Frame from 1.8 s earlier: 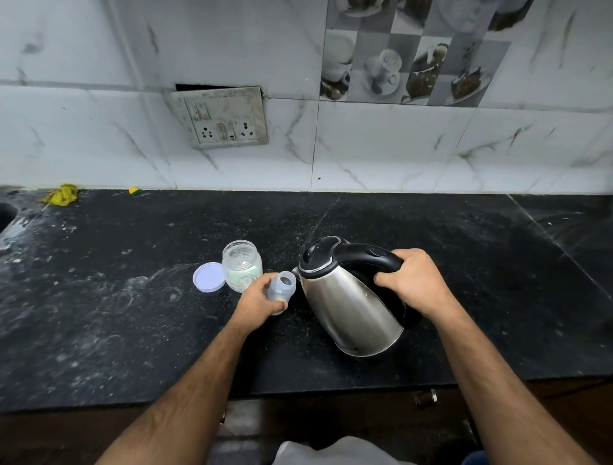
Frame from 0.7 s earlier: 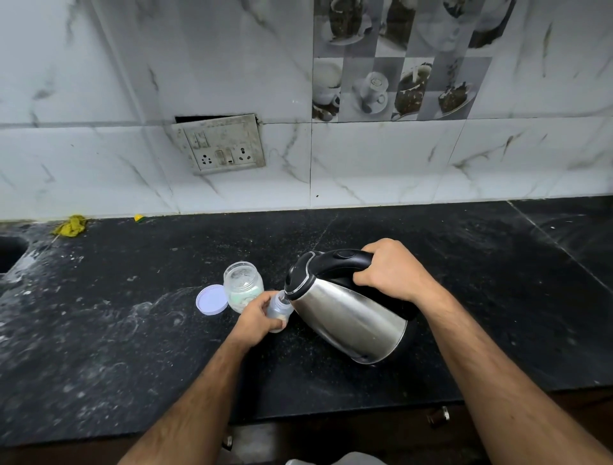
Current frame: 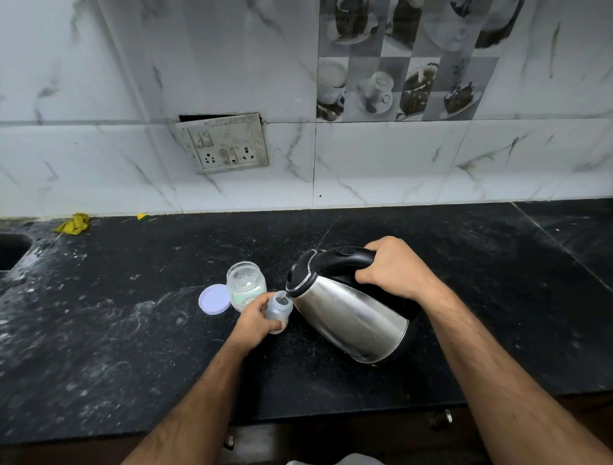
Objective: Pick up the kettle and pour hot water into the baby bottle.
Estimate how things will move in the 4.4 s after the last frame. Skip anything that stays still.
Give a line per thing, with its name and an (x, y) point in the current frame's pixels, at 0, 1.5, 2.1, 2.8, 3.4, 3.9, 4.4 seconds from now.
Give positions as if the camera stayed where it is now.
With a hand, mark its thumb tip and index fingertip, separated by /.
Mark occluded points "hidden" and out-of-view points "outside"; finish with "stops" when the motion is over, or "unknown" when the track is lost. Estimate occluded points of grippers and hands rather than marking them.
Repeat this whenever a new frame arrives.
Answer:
right hand: (359, 277)/(364, 276) (365, 271)/(371, 268) (366, 272)/(373, 270) (364, 274)/(368, 271) (363, 275)/(369, 271) (364, 277)/(370, 275) (369, 287)/(374, 286)

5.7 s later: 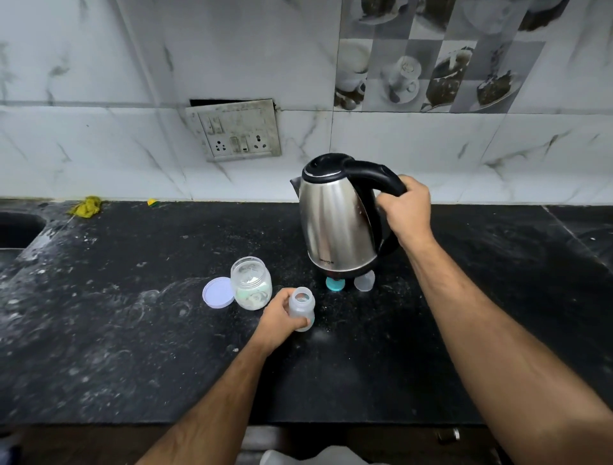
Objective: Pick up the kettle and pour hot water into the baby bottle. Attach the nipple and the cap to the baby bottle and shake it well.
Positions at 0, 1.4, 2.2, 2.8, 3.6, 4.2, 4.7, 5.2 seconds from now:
steel electric kettle: (339, 217) (319, 217) stops
clear baby bottle: (302, 309) (306, 290) (304, 293) (309, 307) (310, 327) stops
nipple with blue ring: (335, 284) (335, 284) (335, 284) (341, 274) (312, 308) stops
left hand: (307, 325)/(303, 298) (312, 304)/(307, 278) (311, 307)/(306, 280) (314, 324)/(311, 294) (316, 342)/(313, 314) stops
right hand: (378, 202)/(381, 194) (358, 216)/(353, 206) (343, 276)/(345, 260) (339, 282)/(341, 267) (312, 320)/(308, 306) (294, 317)/(321, 305) (300, 317)/(322, 309) (303, 317)/(318, 305)

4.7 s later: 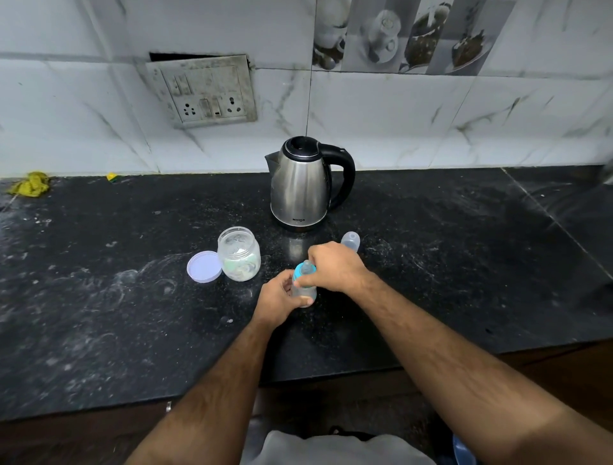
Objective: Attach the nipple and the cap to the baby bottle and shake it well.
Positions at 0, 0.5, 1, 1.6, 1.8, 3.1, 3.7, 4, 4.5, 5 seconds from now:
clear bottle cap: (351, 241) (351, 241) (351, 241) (351, 241) (351, 241) (351, 241) (351, 241) (350, 242) (341, 248) (309, 265)
left hand: (310, 305)/(305, 283) (309, 306)/(305, 282) (310, 306)/(305, 282) (309, 306)/(306, 281) (309, 305)/(305, 280) (309, 301)/(305, 283) (314, 305)/(306, 279) (314, 305)/(304, 278) (314, 306)/(304, 275) (313, 298)/(302, 270)
right hand: (295, 281)/(316, 272) (299, 281)/(313, 268) (299, 283)/(312, 269) (297, 285)/(312, 273) (299, 290)/(306, 266) (294, 282)/(311, 270) (353, 253)/(367, 235) (348, 250)/(356, 228) (337, 253)/(346, 236) (309, 276)/(305, 249)

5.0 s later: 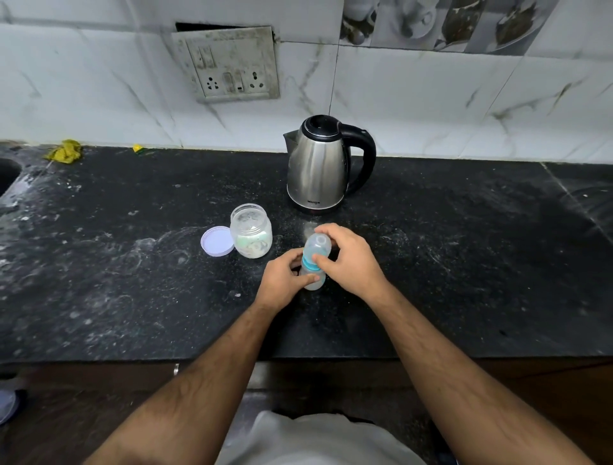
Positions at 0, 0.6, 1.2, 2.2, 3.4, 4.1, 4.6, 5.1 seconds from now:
clear baby bottle: (313, 276) (312, 278) (313, 278) (338, 279) (376, 270) (377, 277) (384, 260) (374, 280)
nipple with blue ring: (313, 262) (315, 262) (315, 261) (346, 258) (390, 236) (391, 242) (413, 233) (387, 244)
clear bottle cap: (318, 246) (315, 252) (315, 253) (352, 247) (403, 226) (403, 232) (428, 225) (399, 232)
left hand: (320, 280)/(312, 252) (315, 282)/(309, 257) (313, 283)/(310, 257) (304, 310)/(290, 282) (313, 305)/(296, 277) stops
right hand: (317, 257)/(315, 231) (314, 265)/(314, 238) (316, 266)/(315, 236) (332, 276)/(343, 255) (384, 246)/(406, 214) (387, 251)/(408, 220) (403, 242)/(427, 220) (382, 253)/(401, 222)

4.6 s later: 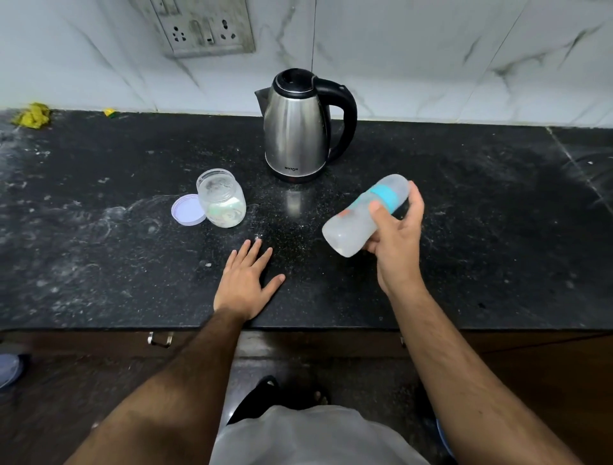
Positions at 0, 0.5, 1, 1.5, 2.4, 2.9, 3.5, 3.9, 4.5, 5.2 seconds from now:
clear baby bottle: (352, 227) (341, 248) (342, 234) (348, 237) (341, 253) (359, 225) (356, 229) (355, 215) (349, 221) (343, 233)
nipple with blue ring: (384, 197) (356, 211) (364, 199) (369, 198) (352, 214) (388, 195) (381, 194) (387, 188) (379, 192) (368, 201)
clear bottle cap: (394, 187) (361, 196) (373, 187) (376, 185) (356, 199) (398, 185) (391, 183) (398, 179) (389, 182) (377, 190)
right hand: (371, 208)/(401, 184) (348, 219)/(372, 187) (354, 209)/(383, 180) (358, 209)/(388, 177) (348, 224)/(368, 186) (377, 203)/(404, 179) (374, 203)/(401, 176) (374, 190)/(397, 175) (368, 198)/(392, 178) (358, 206)/(382, 184)

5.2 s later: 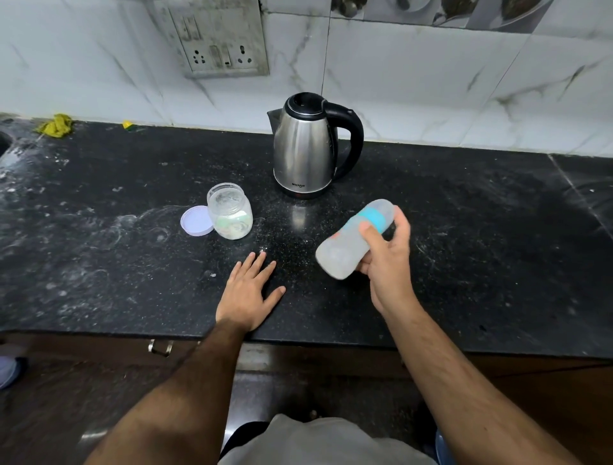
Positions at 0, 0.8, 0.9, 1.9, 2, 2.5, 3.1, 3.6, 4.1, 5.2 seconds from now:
clear baby bottle: (346, 249) (344, 260) (359, 243) (363, 244) (349, 262) (355, 253) (345, 265) (353, 249) (349, 257) (355, 264)
nipple with blue ring: (372, 220) (361, 225) (387, 218) (392, 218) (366, 227) (380, 222) (361, 229) (379, 219) (367, 221) (370, 233)
clear bottle cap: (380, 210) (368, 213) (397, 211) (401, 209) (374, 214) (389, 209) (368, 216) (388, 210) (375, 208) (377, 216)
right hand: (362, 225)/(385, 204) (356, 230)/(376, 203) (377, 222)/(397, 206) (380, 222)/(404, 203) (360, 233)/(384, 204) (368, 231)/(397, 203) (354, 239)/(378, 205) (368, 223)/(392, 203) (360, 228)/(384, 198) (358, 250)/(366, 227)

